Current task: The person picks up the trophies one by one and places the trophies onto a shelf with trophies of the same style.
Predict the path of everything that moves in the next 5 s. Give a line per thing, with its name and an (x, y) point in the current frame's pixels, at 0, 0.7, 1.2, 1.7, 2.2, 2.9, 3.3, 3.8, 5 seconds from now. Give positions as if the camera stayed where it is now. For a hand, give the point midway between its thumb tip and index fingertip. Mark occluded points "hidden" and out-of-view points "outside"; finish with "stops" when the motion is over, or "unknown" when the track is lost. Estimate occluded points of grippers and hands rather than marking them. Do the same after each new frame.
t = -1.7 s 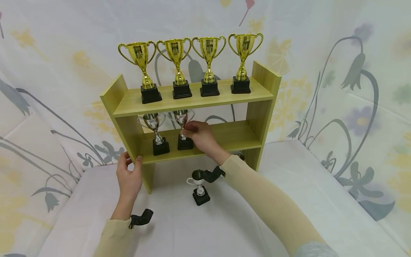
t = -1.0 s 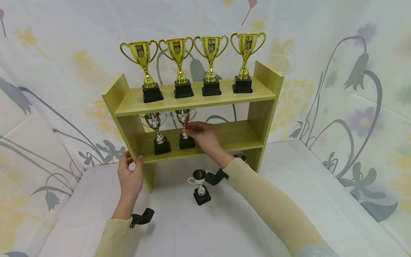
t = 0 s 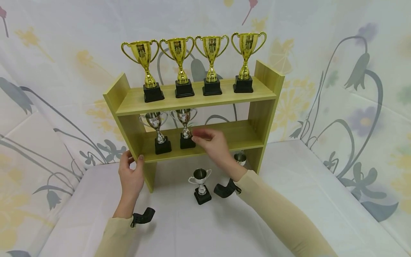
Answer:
right hand: (194, 135) (197, 150) (200, 161) (201, 169) (202, 172) (203, 184) stops

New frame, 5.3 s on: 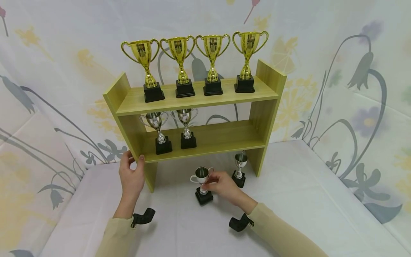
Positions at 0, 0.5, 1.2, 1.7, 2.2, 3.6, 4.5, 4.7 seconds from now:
small silver trophy with black base: (203, 186) (204, 186) (205, 184) (205, 182) (205, 182) (209, 177) (211, 173) (211, 172)
right hand: (204, 185) (205, 186) (206, 183) (206, 182) (206, 181) (210, 177) (211, 173) (212, 172)

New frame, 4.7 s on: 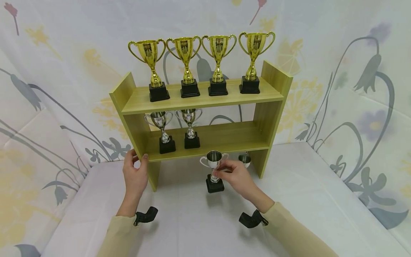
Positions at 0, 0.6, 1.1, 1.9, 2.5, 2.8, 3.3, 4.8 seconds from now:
small silver trophy with black base: (215, 172) (217, 168) (218, 165) (225, 157) (229, 151) (230, 148) (230, 143) (226, 136)
right hand: (215, 172) (217, 168) (219, 164) (226, 157) (230, 151) (230, 149) (231, 143) (226, 136)

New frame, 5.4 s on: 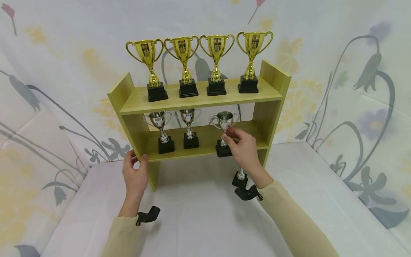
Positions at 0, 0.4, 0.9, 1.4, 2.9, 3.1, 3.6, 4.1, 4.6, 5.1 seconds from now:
small silver trophy with black base: (224, 135) (223, 133) (221, 131) (220, 130) (216, 127) stops
right hand: (224, 135) (223, 134) (221, 132) (220, 131) (217, 127) (217, 127) (216, 127) (217, 128) (223, 129) (227, 132)

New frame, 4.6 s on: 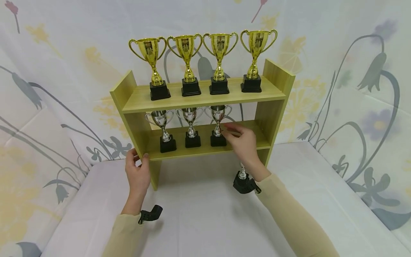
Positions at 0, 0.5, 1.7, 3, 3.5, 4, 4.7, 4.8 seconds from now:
right hand: (225, 129) (229, 132) (243, 144) (252, 158) (250, 165) (247, 170) (244, 171) (243, 172)

